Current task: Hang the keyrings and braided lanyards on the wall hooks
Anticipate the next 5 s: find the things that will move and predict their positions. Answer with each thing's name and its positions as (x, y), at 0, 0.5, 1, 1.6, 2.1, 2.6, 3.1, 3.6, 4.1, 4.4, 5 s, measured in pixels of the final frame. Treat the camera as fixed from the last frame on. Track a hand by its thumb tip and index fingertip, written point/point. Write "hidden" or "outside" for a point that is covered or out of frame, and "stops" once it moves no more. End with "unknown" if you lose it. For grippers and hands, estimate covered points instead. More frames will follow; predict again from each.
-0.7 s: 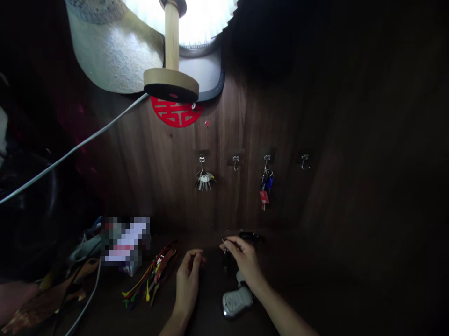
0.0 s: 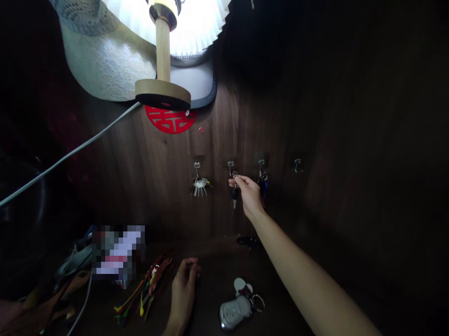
black fob with blue key: (247, 242) (247, 242) (247, 242) (247, 242) (247, 244) (234, 259) (211, 272) (207, 272) (207, 270) (214, 271) (229, 239)
left hand: (198, 264)/(197, 263) (198, 264)/(198, 263) (199, 263)/(198, 264) (199, 264)/(199, 264) (200, 266)/(200, 265) (201, 268)/(203, 267) (209, 275)/(210, 263) (203, 266)/(207, 268) (204, 267)/(204, 266) (204, 267)/(204, 261) (205, 268)/(205, 265)
right hand: (235, 176)/(235, 177) (232, 177)/(232, 179) (233, 189)/(231, 192) (248, 222)/(245, 222) (256, 246)/(250, 241) (239, 249)/(239, 254) (213, 257)/(213, 261) (214, 256)/(210, 260) (212, 265)/(210, 269) (220, 257)/(217, 260) (235, 229)/(235, 231)

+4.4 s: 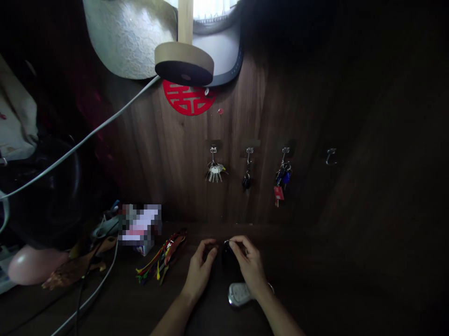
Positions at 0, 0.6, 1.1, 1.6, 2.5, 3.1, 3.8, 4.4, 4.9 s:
black fob with blue key: (226, 254) (243, 226) (252, 183) (252, 176) stops
silver fob keyring with round tags: (239, 294) (239, 294) (239, 294) (239, 294) (239, 294) (249, 291) (239, 272) (230, 265) (235, 270)
left hand: (215, 249)/(216, 243) (217, 250)/(216, 247) (217, 249)/(216, 247) (218, 248)/(216, 246) (218, 250)/(217, 248) (238, 280)/(243, 274) (235, 279)/(244, 268) (225, 272)/(234, 260) (229, 280)/(241, 269)
right hand: (232, 242)/(229, 245) (250, 217)/(250, 220) (263, 173)/(261, 177) (255, 160)/(254, 163) (257, 196)/(253, 194) (263, 242)/(258, 242) (258, 256)/(254, 261) (247, 262)/(242, 259) (249, 265)/(235, 257)

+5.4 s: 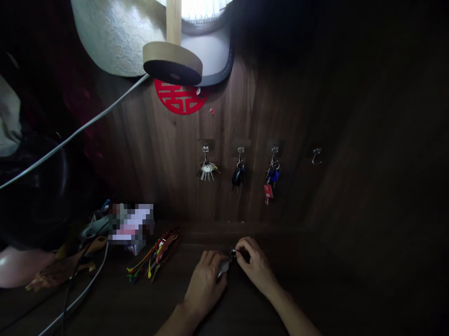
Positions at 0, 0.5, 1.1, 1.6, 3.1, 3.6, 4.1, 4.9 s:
silver fob keyring with round tags: (224, 265) (224, 270) (222, 256) (232, 237) (240, 185) stops
bundle of colourful braided lanyards: (156, 255) (156, 255) (156, 255) (156, 255) (156, 255) (156, 255) (156, 255) (187, 251)
left hand: (219, 274)/(230, 262) (223, 255)/(226, 259) (220, 235)/(221, 242) (210, 240)/(213, 240) (205, 248)/(208, 251) (203, 250)/(209, 251) (201, 251)/(207, 250) (210, 269)/(205, 243)
right hand: (239, 251)/(237, 253) (230, 250)/(227, 252) (226, 237)/(224, 242) (239, 214)/(237, 220) (252, 180)/(249, 178) (246, 216)/(243, 215) (246, 237)/(243, 237) (243, 240)/(239, 241)

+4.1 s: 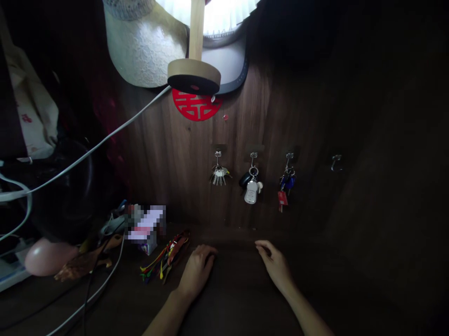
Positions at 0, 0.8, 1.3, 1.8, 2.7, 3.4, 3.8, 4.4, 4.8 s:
bundle of colourful braided lanyards: (167, 256) (198, 255) (222, 262) (223, 273) (226, 275) (225, 274) (227, 277) (228, 275) (230, 273)
dark braided loop with small key: hidden hidden hidden hidden hidden (227, 257) (231, 259) (241, 255) (268, 243)
left hand: (212, 256)/(219, 256) (221, 276)/(216, 249) (241, 322)/(247, 281) (212, 273)/(214, 283) (232, 263)/(233, 262) (222, 249)/(221, 255) (226, 256)/(225, 256) (225, 256)/(229, 254) (230, 267)/(237, 268)
right hand: (258, 246)/(255, 246) (256, 248)/(251, 249) (248, 257)/(238, 249) (243, 262)/(230, 257) (242, 259)/(233, 255) (243, 260)/(235, 257) (237, 264)/(231, 256) (245, 253)/(242, 253) (271, 237)/(267, 237)

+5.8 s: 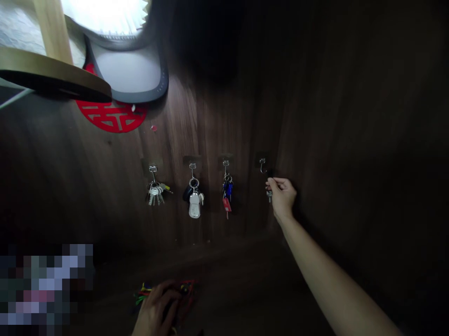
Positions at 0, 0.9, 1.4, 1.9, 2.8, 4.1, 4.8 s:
bundle of colourful braided lanyards: (178, 301) (178, 301) (178, 301) (178, 301) (163, 315) (164, 323) (165, 308)
dark braided loop with small key: (270, 185) (264, 181) stops
red braided loop: hidden hidden hidden (182, 295) (181, 281) (159, 289) (167, 278)
left hand: (177, 304)/(182, 300) (178, 301)/(181, 298) (172, 295)/(179, 288) (146, 296)/(156, 281) (141, 300)/(152, 282) (159, 298)/(164, 291) (158, 279)/(170, 275)
right hand: (270, 178)/(272, 180) (261, 184)/(263, 185) (253, 210)/(254, 206) (201, 268)/(196, 270) (195, 276)/(191, 279) (163, 287)/(163, 290) (167, 284)/(167, 280)

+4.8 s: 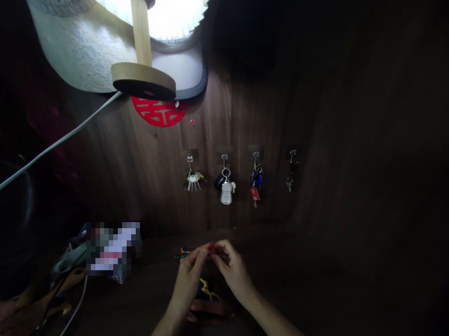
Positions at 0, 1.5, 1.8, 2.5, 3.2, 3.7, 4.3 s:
red braided loop: (212, 250) (304, 167) (300, 164) (296, 165) (294, 171) stops
left hand: (207, 249)/(214, 248) (191, 272)/(196, 268) (192, 270)/(196, 269) (192, 269)/(196, 269) (192, 269)/(196, 269) (191, 271)/(196, 270) (189, 273)/(197, 271)
right hand: (212, 255)/(212, 253) (302, 163)/(301, 167) (301, 160)/(298, 164) (298, 166)/(295, 163) (292, 194)/(292, 188) (264, 215)/(262, 211) (223, 271)/(216, 272)

